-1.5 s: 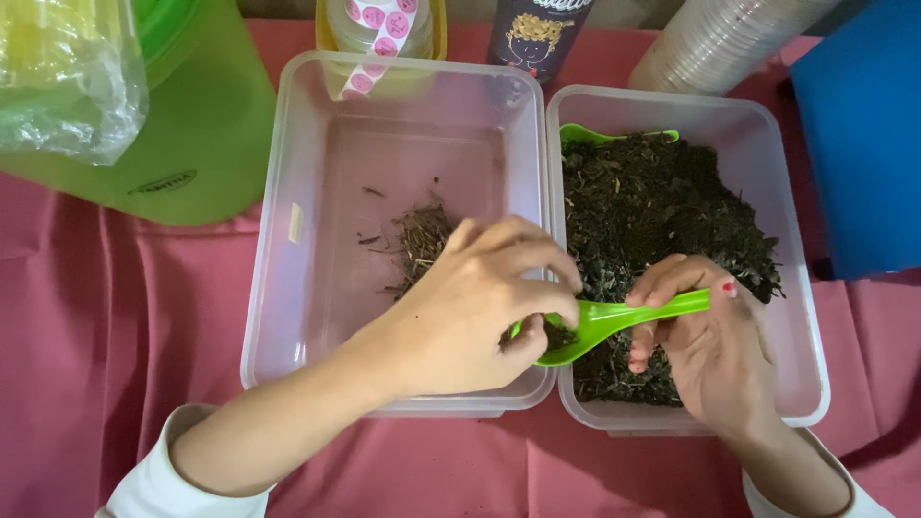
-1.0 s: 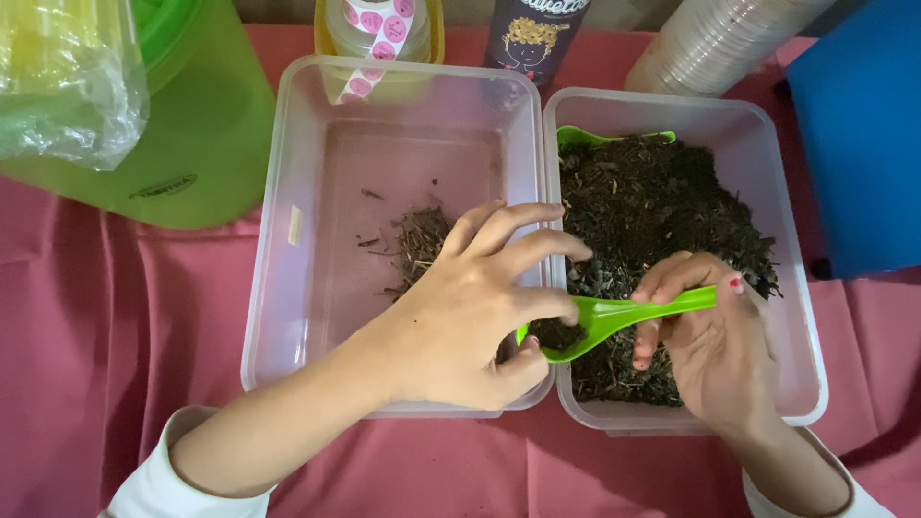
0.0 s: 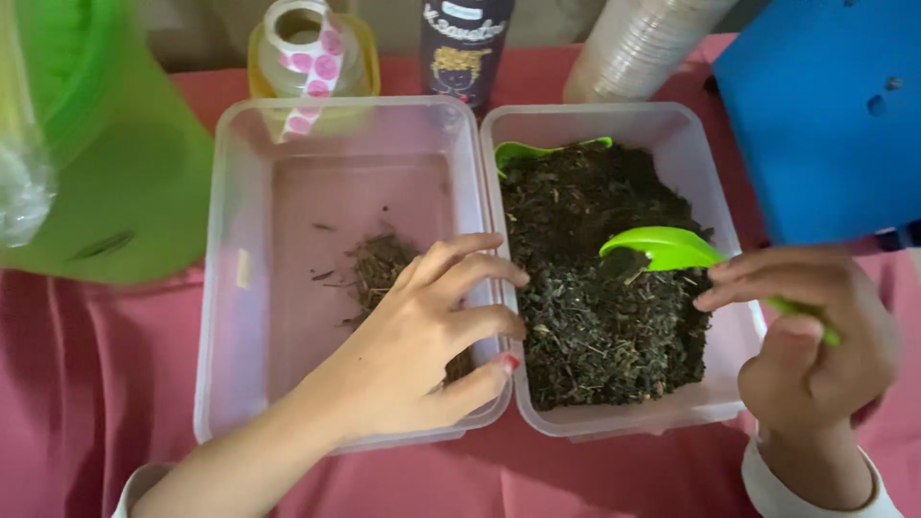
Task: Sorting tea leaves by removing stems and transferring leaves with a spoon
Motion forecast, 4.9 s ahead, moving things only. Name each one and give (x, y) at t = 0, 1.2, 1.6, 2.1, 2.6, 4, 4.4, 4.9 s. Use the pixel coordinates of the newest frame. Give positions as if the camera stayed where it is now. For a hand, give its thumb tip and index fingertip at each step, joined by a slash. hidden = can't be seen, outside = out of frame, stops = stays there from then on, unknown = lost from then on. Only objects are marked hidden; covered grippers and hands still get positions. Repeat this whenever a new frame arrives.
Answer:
green plastic spoon: (694, 255) (678, 287) (657, 276) (709, 332) (700, 297) (678, 248) (687, 241) (691, 237)
left hand: (507, 361)/(518, 344) (523, 392)/(522, 364) (522, 396)/(520, 369) (526, 395)/(523, 365) (521, 395)/(520, 365) (524, 395)/(521, 366) (527, 389)/(522, 363) (517, 359)/(526, 343)
right hand: (796, 320)/(733, 282) (676, 247)/(709, 271) (665, 225)/(670, 259) (661, 263)/(697, 288) (694, 216)/(737, 262) (719, 167)/(698, 216) (766, 151)/(723, 203) (784, 150)/(732, 199)

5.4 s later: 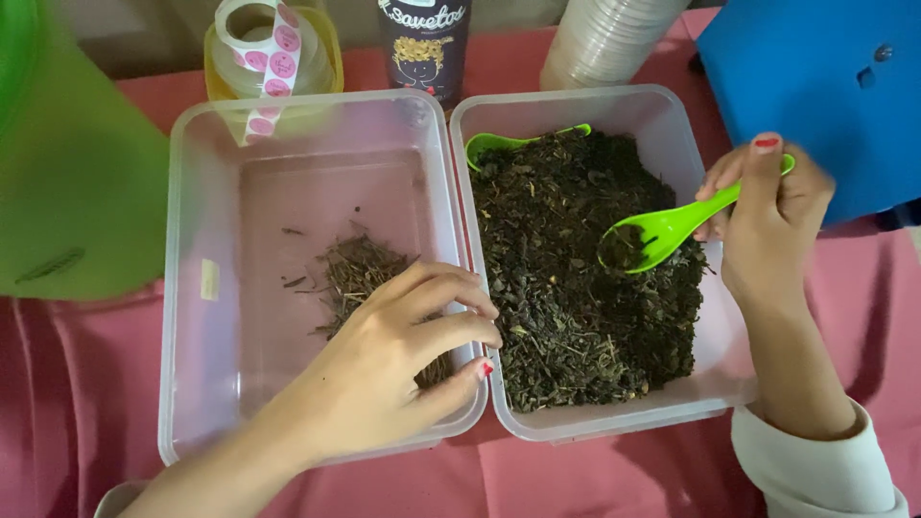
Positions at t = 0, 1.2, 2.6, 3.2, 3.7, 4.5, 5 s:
green plastic spoon: (676, 224) (607, 287) (543, 354) (541, 357) (555, 339) (548, 327) (523, 337)
left hand: (486, 360)/(491, 347) (468, 319)/(492, 306) (485, 354)/(476, 355) (475, 349)/(473, 347) (417, 302)/(412, 306) (504, 369)/(497, 353) (487, 348)/(478, 358)
right hand: (771, 130)/(722, 188) (715, 240)/(666, 272) (616, 295)/(587, 326) (616, 293)/(585, 327) (640, 273)/(603, 310) (626, 284)/(592, 311) (590, 316)/(563, 332)

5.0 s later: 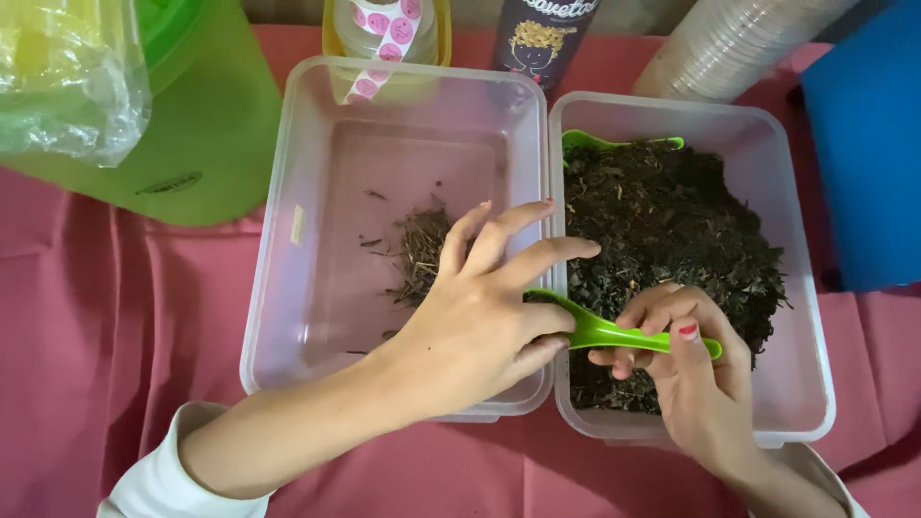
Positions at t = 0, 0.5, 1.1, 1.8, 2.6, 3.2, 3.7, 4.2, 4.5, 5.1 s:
green plastic spoon: (602, 332) (590, 340) (594, 343) (590, 342) (588, 335) (596, 333) (600, 329) (621, 319) stops
left hand: (571, 335)/(561, 344) (554, 340)/(548, 347) (577, 320)/(568, 332) (568, 307)/(589, 307) (449, 292)/(474, 293) (520, 271)/(550, 265) (519, 312)/(532, 310) (519, 304)/(552, 309) (553, 316)/(569, 306) (570, 296)/(574, 298)
right hand: (680, 322)/(644, 335) (668, 331)/(627, 343) (671, 330)/(625, 342) (667, 330)/(624, 342) (677, 327)/(637, 341) (683, 324)/(640, 341) (691, 321)/(648, 337) (719, 316)/(676, 330) stops

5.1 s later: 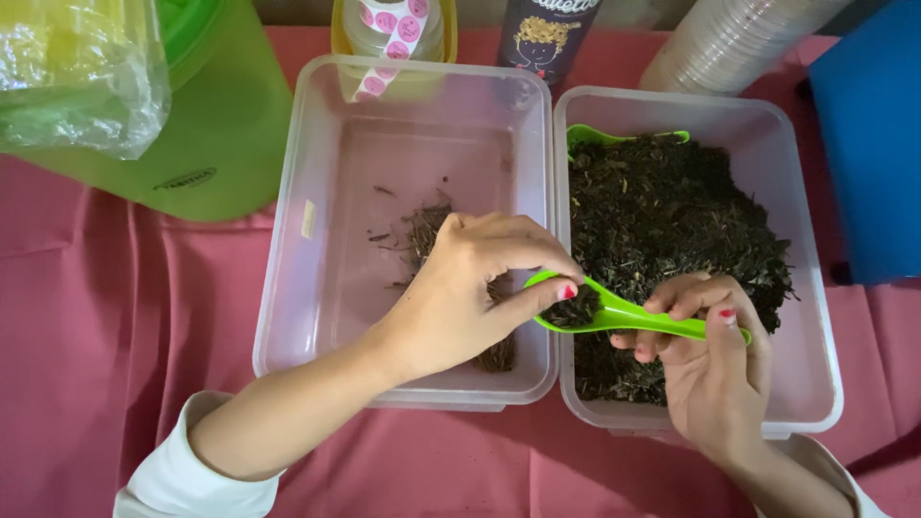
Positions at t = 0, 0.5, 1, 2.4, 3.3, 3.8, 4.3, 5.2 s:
left hand: (572, 286)/(577, 288) (559, 302)/(593, 297) (560, 311)/(558, 315) (572, 299)/(570, 305) (546, 292)/(554, 253) (496, 277)/(485, 279) (544, 301)/(569, 291) (569, 305)/(574, 308)

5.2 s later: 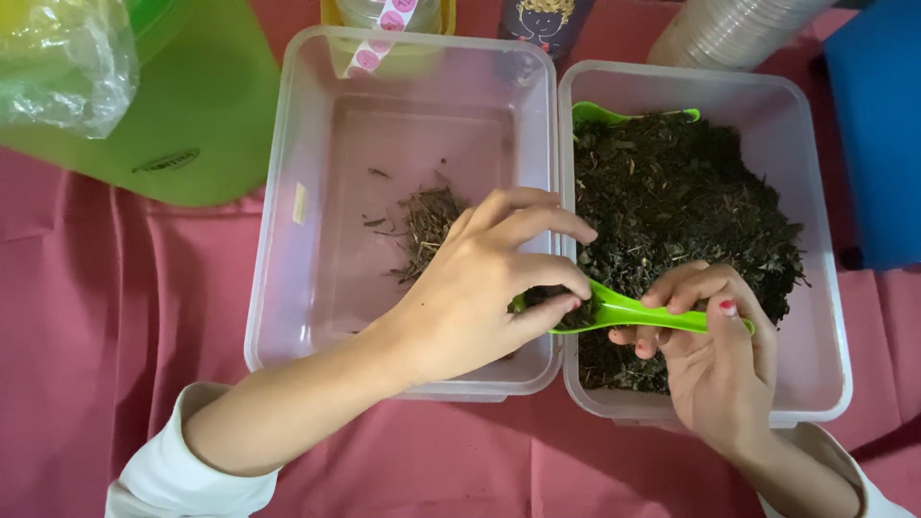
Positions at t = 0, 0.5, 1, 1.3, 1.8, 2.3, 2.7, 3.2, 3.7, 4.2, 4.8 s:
green plastic spoon: (619, 309) (654, 307) (717, 322) (717, 324) (675, 328) (774, 287) (670, 310) (783, 242) (778, 316) (746, 288) (698, 248)
left hand: (572, 296)/(578, 299) (523, 266)/(565, 289) (539, 313)/(590, 308) (518, 337)/(579, 316) (526, 332)/(578, 320) (533, 322)/(581, 321) (537, 317)/(580, 313) (536, 314)/(577, 308) (525, 321)/(578, 310) (541, 313)/(579, 310) (540, 312)/(577, 311)
right hand: (714, 299)/(670, 314) (755, 279)/(715, 302) (740, 464)/(727, 401) (780, 427)/(763, 389) (727, 373)/(713, 368) (831, 284)/(807, 314) (702, 301)/(707, 344) (821, 254)/(804, 284) (827, 301)/(817, 341) (766, 234)/(762, 281) (754, 203)/(723, 244)

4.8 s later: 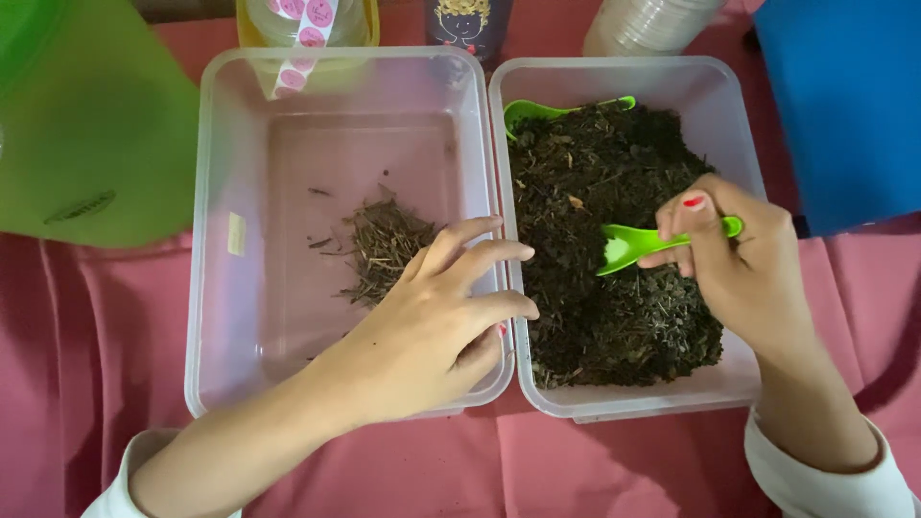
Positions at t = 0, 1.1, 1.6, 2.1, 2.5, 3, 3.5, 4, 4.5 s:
green plastic spoon: (643, 243) (692, 235) (695, 246) (623, 302) (616, 308) (611, 313) (609, 315) (616, 309) (618, 310)
left hand: (492, 325)/(529, 320) (498, 324)/(532, 315) (542, 325)/(548, 310) (547, 327)/(545, 314) (551, 336)/(533, 345) (553, 344)/(531, 354) (540, 335)/(540, 334) (433, 225)/(432, 230) (460, 286)/(449, 277)
right hand: (689, 195)/(668, 235) (805, 167)/(747, 226) (849, 194)/(792, 234) (762, 255)/(712, 290) (749, 256)/(701, 297) (715, 269)/(689, 304) (710, 268)/(681, 305) (731, 263)/(693, 295) (730, 260)/(693, 299)

